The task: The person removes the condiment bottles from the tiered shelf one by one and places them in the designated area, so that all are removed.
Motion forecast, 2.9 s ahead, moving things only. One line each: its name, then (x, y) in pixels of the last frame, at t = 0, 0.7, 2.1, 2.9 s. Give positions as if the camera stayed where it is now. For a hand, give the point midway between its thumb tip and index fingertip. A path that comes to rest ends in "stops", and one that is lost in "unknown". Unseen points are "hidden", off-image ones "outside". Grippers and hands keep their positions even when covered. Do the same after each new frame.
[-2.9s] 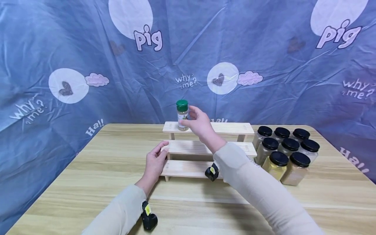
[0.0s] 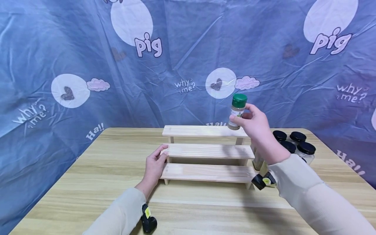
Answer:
spice bottle with green cap: (237, 112) (265, 117) (335, 152) (318, 169)
right hand: (239, 110) (266, 115) (338, 153) (323, 171)

